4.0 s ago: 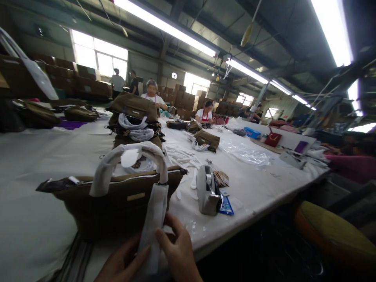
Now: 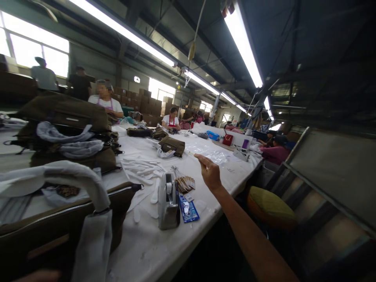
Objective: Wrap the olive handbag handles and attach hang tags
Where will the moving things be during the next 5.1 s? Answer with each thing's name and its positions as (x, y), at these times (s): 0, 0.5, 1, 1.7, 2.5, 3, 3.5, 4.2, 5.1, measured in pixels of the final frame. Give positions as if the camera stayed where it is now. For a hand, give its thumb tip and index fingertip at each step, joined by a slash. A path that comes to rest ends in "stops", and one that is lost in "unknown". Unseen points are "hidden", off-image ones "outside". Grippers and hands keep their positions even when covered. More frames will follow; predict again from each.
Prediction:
olive handbag with wrapped handles: (62, 235) (62, 235) (62, 235) (62, 244) (64, 246) (66, 246) (74, 239) (77, 239) (78, 241)
small tan tag: (192, 154) (156, 202) outside hidden hidden hidden hidden hidden hidden
right hand: (201, 160)/(194, 155) (183, 196)/(176, 190) outside outside outside (18, 269)/(5, 273) (6, 272)/(3, 276) outside outside

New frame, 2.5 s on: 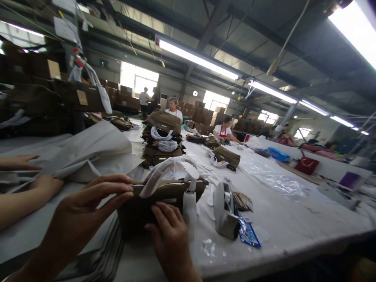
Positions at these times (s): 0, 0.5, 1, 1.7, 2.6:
left hand: (130, 195)/(130, 193) (146, 201)/(154, 198) (153, 206)/(160, 203) (153, 206)/(158, 195) (151, 207)/(158, 201)
right hand: (154, 220)/(153, 208) (160, 204)/(157, 202) (164, 202)/(163, 203) (160, 206)/(160, 203) (158, 209)/(155, 210)

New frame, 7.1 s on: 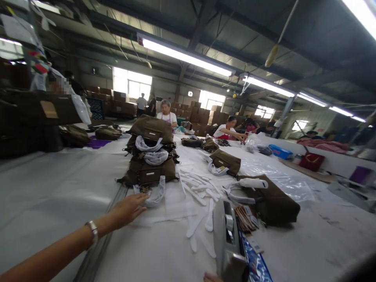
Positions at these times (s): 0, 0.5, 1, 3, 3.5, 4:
olive handbag with wrapped handles: (150, 172) (157, 156) outside outside outside outside
left hand: (143, 211)/(149, 202) (154, 148)/(150, 152) (159, 162)/(156, 177) unknown

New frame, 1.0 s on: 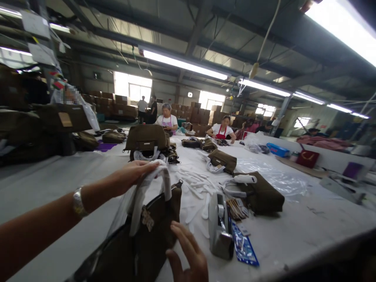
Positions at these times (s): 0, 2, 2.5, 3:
olive handbag with wrapped handles: (138, 239) (159, 270) (143, 259) (148, 251)
right hand: (171, 250)/(175, 229) (186, 236)/(179, 245) (190, 236)/(181, 245) (190, 234)/(181, 245)

